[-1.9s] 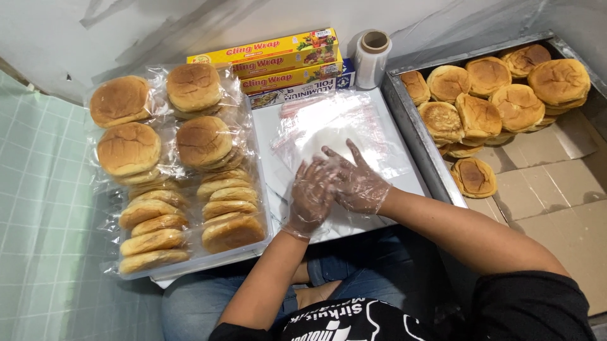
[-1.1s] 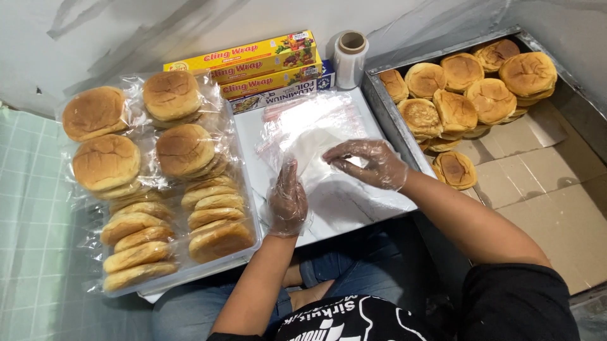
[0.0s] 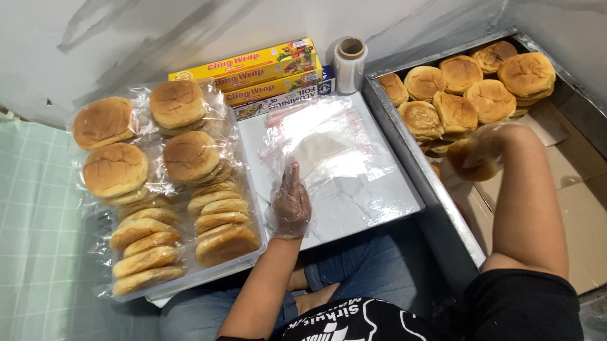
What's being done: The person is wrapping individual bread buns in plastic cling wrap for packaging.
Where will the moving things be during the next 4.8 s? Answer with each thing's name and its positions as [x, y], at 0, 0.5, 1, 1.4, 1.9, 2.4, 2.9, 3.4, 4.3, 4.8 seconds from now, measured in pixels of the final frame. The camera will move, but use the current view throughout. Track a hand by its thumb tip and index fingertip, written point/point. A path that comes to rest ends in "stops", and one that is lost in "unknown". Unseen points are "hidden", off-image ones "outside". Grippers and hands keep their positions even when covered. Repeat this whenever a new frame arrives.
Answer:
round bun with dark cracked top: [471, 159] [342, 198] [313, 154] [313, 146] [331, 167] [323, 165] [294, 170] [308, 168] [335, 171] [323, 162]
clear plastic bag: [327, 169] [323, 164] [314, 150] [315, 151] [333, 170] [328, 169] [307, 169] [317, 171] [330, 171] [324, 164]
left hand: [298, 183]/[294, 164] [299, 182]/[293, 162] [322, 188]/[321, 163] [352, 210]/[355, 183] [292, 169]/[295, 154] [324, 169]/[312, 158] [303, 171]/[290, 165] [308, 166]/[293, 153] [295, 169]/[303, 165] [291, 173]/[298, 168]
right hand: [463, 161]/[470, 146] [352, 189]/[347, 175] [332, 167]/[328, 152] [336, 154]/[326, 148] [351, 156]/[333, 147] [339, 164]/[332, 146] [363, 129]/[359, 110] [330, 144]/[328, 141] [341, 134]/[339, 135] [344, 139]/[343, 141]

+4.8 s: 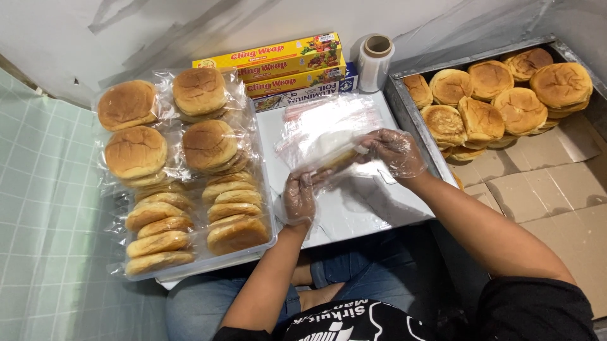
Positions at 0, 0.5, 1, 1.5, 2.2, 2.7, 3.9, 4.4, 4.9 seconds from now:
round bun with dark cracked top: [339, 162] [338, 164] [347, 166] [350, 171] [342, 181] [347, 185] [206, 133] [210, 133] [205, 134]
clear plastic bag: [339, 164] [338, 162] [347, 166] [348, 171] [341, 182] [342, 186] [205, 133] stops
left hand: [304, 170]/[312, 166] [310, 172]/[307, 175] [328, 187]/[327, 180] [344, 189]/[332, 183] [330, 179]/[310, 170] [295, 169]/[302, 164] [196, 131]/[166, 121] [225, 156]/[200, 133] [342, 204]/[332, 172]
right hand: [361, 140]/[360, 142] [364, 138]/[365, 144] [373, 148]/[367, 133] [370, 150]/[363, 140] [355, 175]/[347, 150] [355, 180]/[348, 163] [373, 136]/[363, 133] [372, 129]/[364, 131] [356, 159]/[351, 150]

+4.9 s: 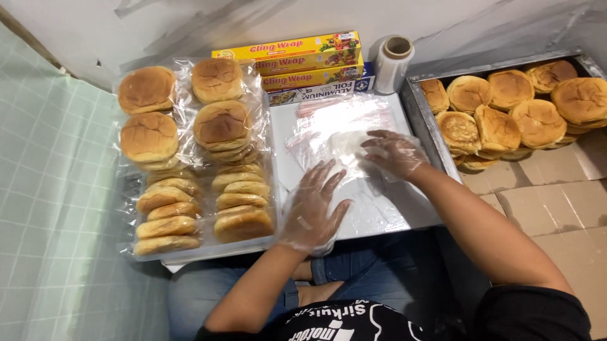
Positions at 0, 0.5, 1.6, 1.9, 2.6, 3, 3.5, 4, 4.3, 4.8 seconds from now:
clear plastic bag: hidden [336, 153] [338, 150] [338, 152] [343, 148] [344, 156] [348, 196] stops
left hand: [349, 202]/[343, 169] [339, 194]/[327, 179] [331, 180]/[319, 160] [334, 183]/[324, 163] [347, 192]/[337, 177] [307, 212]/[307, 160] [330, 192]/[329, 170] [328, 191]/[332, 178] [321, 178]/[331, 174] [313, 177]/[324, 171]
right hand: [367, 159]/[362, 149] [374, 170]/[363, 155] [357, 161]/[358, 158] [360, 158]/[355, 150] [362, 139]/[360, 139] [363, 174]/[361, 171] [340, 198]/[336, 183] [340, 182]/[342, 176] [342, 175]/[345, 174] [346, 179]/[343, 174]

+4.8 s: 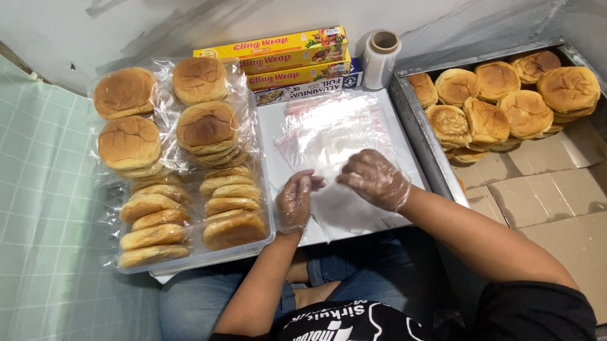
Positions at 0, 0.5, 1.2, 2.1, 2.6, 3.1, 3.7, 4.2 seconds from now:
clear plastic bag: [341, 199] [347, 202] [353, 212] [335, 142] [342, 148] [345, 151] [337, 163] [335, 163]
left hand: [305, 179]/[315, 173] [323, 182]/[322, 178] [323, 184]/[322, 182] [308, 180]/[292, 160] [333, 188]/[314, 167] [321, 189]/[309, 167] [335, 195]/[331, 192] [350, 211]/[335, 218]
right hand: [339, 180]/[335, 175] [342, 176]/[335, 168] [352, 182]/[334, 168] [364, 141]/[353, 126] [343, 194]/[320, 166] [326, 194]/[309, 170] [331, 166]/[323, 138] [327, 172]/[326, 142]

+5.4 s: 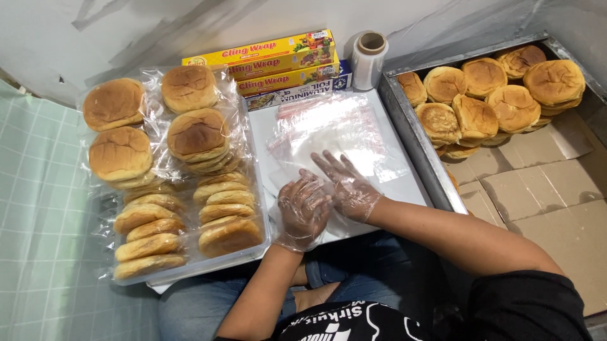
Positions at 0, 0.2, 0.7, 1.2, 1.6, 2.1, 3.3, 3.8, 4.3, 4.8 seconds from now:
round golden bun: hidden hidden hidden hidden [452, 181] [452, 181] hidden [468, 148] [335, 228] [325, 169]
left hand: [328, 200]/[323, 197] [323, 202]/[320, 198] [332, 199]/[323, 204] [326, 195]/[316, 180] [315, 191]/[317, 177] [309, 192]/[306, 177] [305, 189]/[301, 175] [306, 188]/[301, 172] [305, 187]/[301, 170] [311, 192]/[311, 178]
right hand: [326, 194]/[307, 171] [322, 198]/[305, 168] [323, 176]/[314, 148] [320, 183]/[309, 156] [323, 196]/[310, 188] [325, 192]/[309, 176] [448, 183]/[442, 178] [467, 155]/[476, 143] [343, 213]/[327, 202] [343, 175]/[333, 163]

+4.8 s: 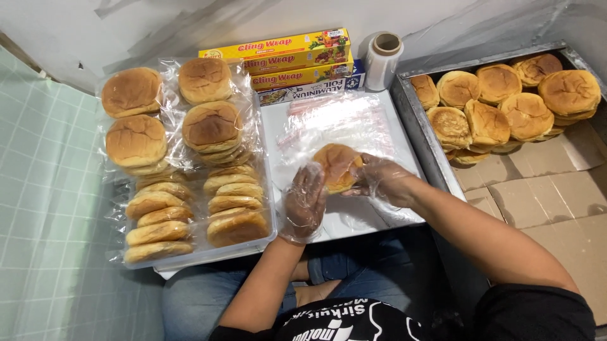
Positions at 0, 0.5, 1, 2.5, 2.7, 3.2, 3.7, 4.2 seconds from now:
round golden bun: [337, 167] [326, 151] [348, 168] [315, 171] [314, 166] [347, 169] [349, 170] [351, 177]
clear plastic bag: [334, 163] [327, 158] [351, 169] [326, 169] [324, 163] [349, 171] [346, 170] [345, 176]
left hand: [322, 188]/[322, 174] [353, 215]/[362, 198] [313, 178]/[312, 159] [307, 175]/[299, 160] [307, 170]/[298, 157] [315, 179]/[303, 164] [313, 176]/[310, 169] [316, 179]/[309, 175]
right hand: [354, 173]/[344, 161] [342, 162]/[334, 145] [373, 161]/[358, 144] [361, 166]/[354, 135] [366, 168]/[343, 141] [385, 126]/[373, 129] [365, 139]/[356, 144] [372, 129]/[362, 140]

